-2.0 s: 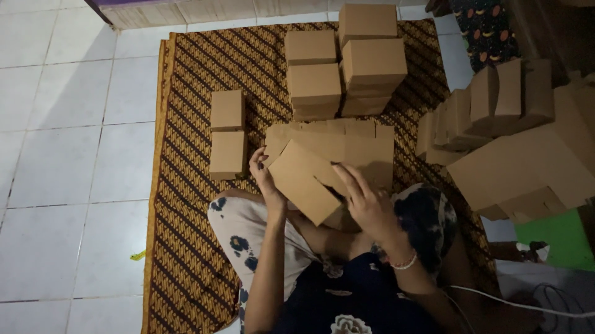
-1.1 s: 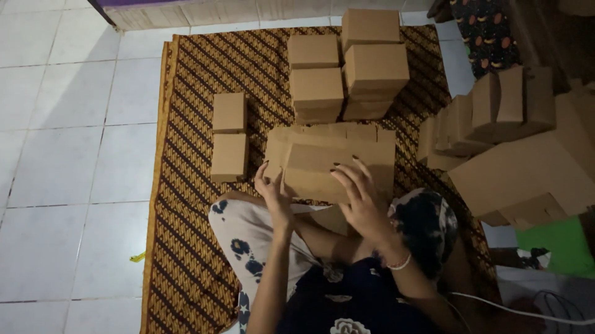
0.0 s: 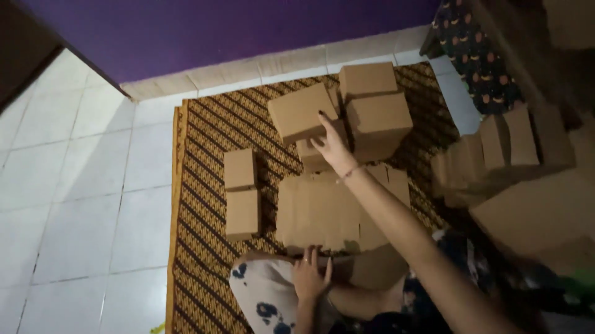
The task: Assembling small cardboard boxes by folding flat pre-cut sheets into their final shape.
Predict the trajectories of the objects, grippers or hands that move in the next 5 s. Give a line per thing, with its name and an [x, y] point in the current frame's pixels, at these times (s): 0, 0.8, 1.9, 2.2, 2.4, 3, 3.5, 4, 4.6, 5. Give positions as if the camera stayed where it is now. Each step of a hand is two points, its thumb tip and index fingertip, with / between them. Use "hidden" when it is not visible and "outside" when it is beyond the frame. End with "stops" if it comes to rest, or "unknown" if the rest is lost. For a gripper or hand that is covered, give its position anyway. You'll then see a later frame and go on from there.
small folded cardboard box: [302, 112] [312, 97] [332, 108] stops
pre-cut cardboard box sheet: [335, 209] [335, 209] [335, 209] [357, 244] [359, 243] [377, 261] [398, 302] [421, 302] [338, 272] [376, 302]
left hand: [329, 260]/[315, 245] [327, 261]/[318, 253] [331, 262]/[324, 255] [332, 265]/[325, 258] [333, 268]/[326, 259] [333, 266]/[328, 259] [332, 266]/[328, 262] [367, 256]/[340, 227] [318, 278]/[314, 253] [318, 310]/[327, 271]
right hand: [322, 118]/[319, 116] [331, 96]/[336, 105] [391, 224]/[400, 213] [386, 220]/[400, 215] [388, 224]/[412, 211] [396, 219]/[402, 213] [401, 221]/[407, 207] [395, 255]/[393, 238] [375, 261]/[369, 230] [389, 247]/[385, 239]

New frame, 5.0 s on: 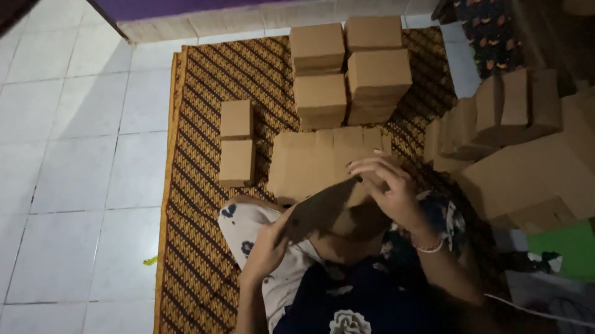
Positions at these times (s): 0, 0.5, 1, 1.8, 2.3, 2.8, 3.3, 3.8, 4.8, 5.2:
pre-cut cardboard box sheet: [325, 206] [325, 196] [337, 185] [330, 169] [321, 171] [318, 173] [314, 171] [311, 173] [351, 168] [322, 155]
left hand: [287, 239]/[298, 206] [293, 197]/[286, 202] [324, 196]/[316, 184] [342, 198]/[344, 181] [338, 198]/[340, 182] [338, 197]/[340, 181] [334, 198]/[326, 176] [340, 198]/[330, 174] [314, 168]/[309, 154] [341, 179]/[331, 158]
right hand: [356, 185]/[352, 174] [370, 177]/[362, 175] [373, 175]/[368, 175] [360, 180]/[364, 183] [351, 180]/[355, 183] [347, 182]/[351, 183] [350, 184]/[351, 183] [345, 184]/[342, 183] [425, 157]/[425, 163] [425, 143]/[422, 124]

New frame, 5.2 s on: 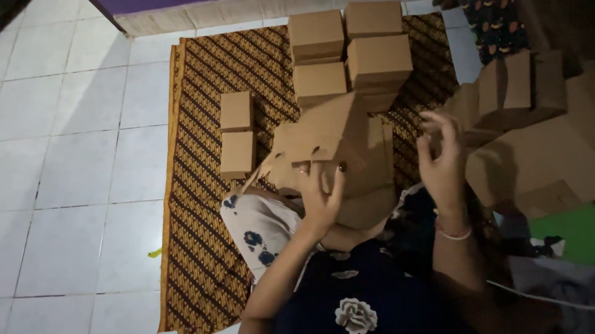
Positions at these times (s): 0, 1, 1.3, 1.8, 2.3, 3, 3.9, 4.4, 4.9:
pre-cut cardboard box sheet: [321, 141] [315, 136] [318, 143] [321, 146] [313, 150] [303, 153] [298, 157] [304, 147] [308, 152]
left hand: [341, 168]/[331, 148] [348, 169]/[340, 164] [348, 166]/[339, 156] [341, 161]/[345, 161] [336, 152]/[343, 160] [337, 150]/[345, 158] [342, 163]/[340, 155] [347, 167]/[345, 158] [347, 164]/[346, 160]
right hand: [425, 131]/[423, 111] [339, 148]/[342, 149] [347, 138]/[349, 142] [353, 129]/[358, 134] [351, 142]/[355, 143] [347, 144]/[352, 145] [348, 151]/[353, 151] [351, 151]/[357, 153] [351, 157]/[355, 156]

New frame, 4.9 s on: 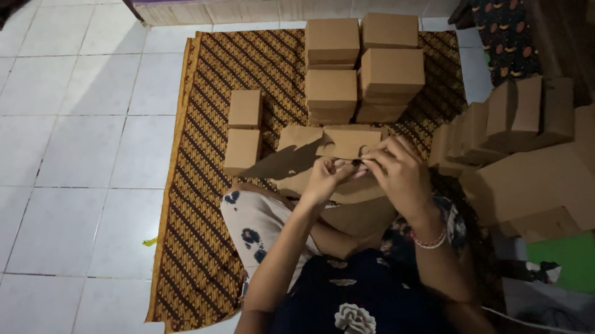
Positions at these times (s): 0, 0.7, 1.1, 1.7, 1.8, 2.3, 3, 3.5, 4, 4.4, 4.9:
pre-cut cardboard box sheet: [321, 150] [322, 146] [326, 155] [333, 177] [343, 180] [353, 183] [347, 157] [339, 162] [336, 164] stops
left hand: [358, 166]/[357, 162] [352, 152]/[358, 161] [364, 162]/[373, 166] [356, 166]/[359, 167] [332, 152]/[355, 160] [316, 157]/[327, 162] [344, 162]/[340, 153] [356, 168]/[347, 165] [354, 183]/[350, 167] [353, 182]/[350, 167] [349, 176]/[353, 165]
right hand: [364, 158]/[368, 158] [373, 167]/[373, 156] [361, 171]/[355, 157] [364, 159]/[359, 156] [369, 157]/[363, 153] [374, 156]/[368, 157] [381, 145]/[381, 141] [375, 150]/[375, 152] [373, 151]/[373, 152] stops

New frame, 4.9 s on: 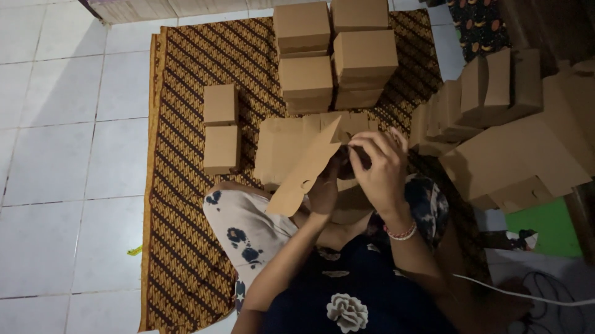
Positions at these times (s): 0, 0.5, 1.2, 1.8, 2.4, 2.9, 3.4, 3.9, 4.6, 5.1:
pre-cut cardboard box sheet: [315, 158] [316, 158] [315, 158] [308, 151] [314, 154] [333, 163] [330, 160] [337, 147] [328, 142] [327, 143]
left hand: [334, 169]/[337, 157] [333, 171]/[340, 156] [341, 161]/[333, 154] [339, 143]/[322, 151] [350, 166]/[338, 160] [321, 146]/[334, 162] [320, 150]/[319, 157] [333, 153]/[331, 144] [336, 158]/[332, 145] [342, 160]/[337, 147]
right hand: [351, 147]/[350, 146] [350, 146]/[351, 147] [349, 147]/[351, 147] [350, 159]/[347, 152] [324, 169]/[324, 166] [353, 149]/[358, 150] [354, 148]/[358, 149] [361, 142]/[367, 145] [351, 144]/[356, 147] [350, 146]/[355, 149]

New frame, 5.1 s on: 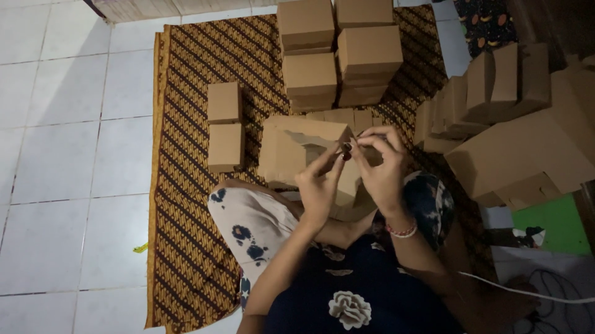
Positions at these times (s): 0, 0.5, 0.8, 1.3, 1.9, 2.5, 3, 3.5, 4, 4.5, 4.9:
pre-cut cardboard box sheet: [327, 139] [325, 137] [326, 140] [328, 138] [338, 147] [355, 142] [341, 147] [332, 155] [326, 165] [319, 162] [324, 163]
left hand: [342, 157]/[337, 143] [339, 156]/[331, 138] [340, 158]/[342, 141] [342, 158]/[353, 152] [344, 153]/[353, 154] [309, 161]/[286, 138] [296, 157]/[304, 138] [305, 165]/[315, 146] [308, 168]/[292, 148] [302, 161]/[263, 128] [307, 165]/[286, 127]
right hand: [350, 142]/[356, 145] [350, 144]/[350, 145] [351, 144]/[351, 144] [354, 148]/[357, 147] [379, 143]/[382, 149] [430, 135]/[437, 140] [398, 158]/[424, 129] [349, 152]/[348, 127] [355, 148]/[338, 141] [326, 162]/[322, 160] [331, 155]/[335, 146]

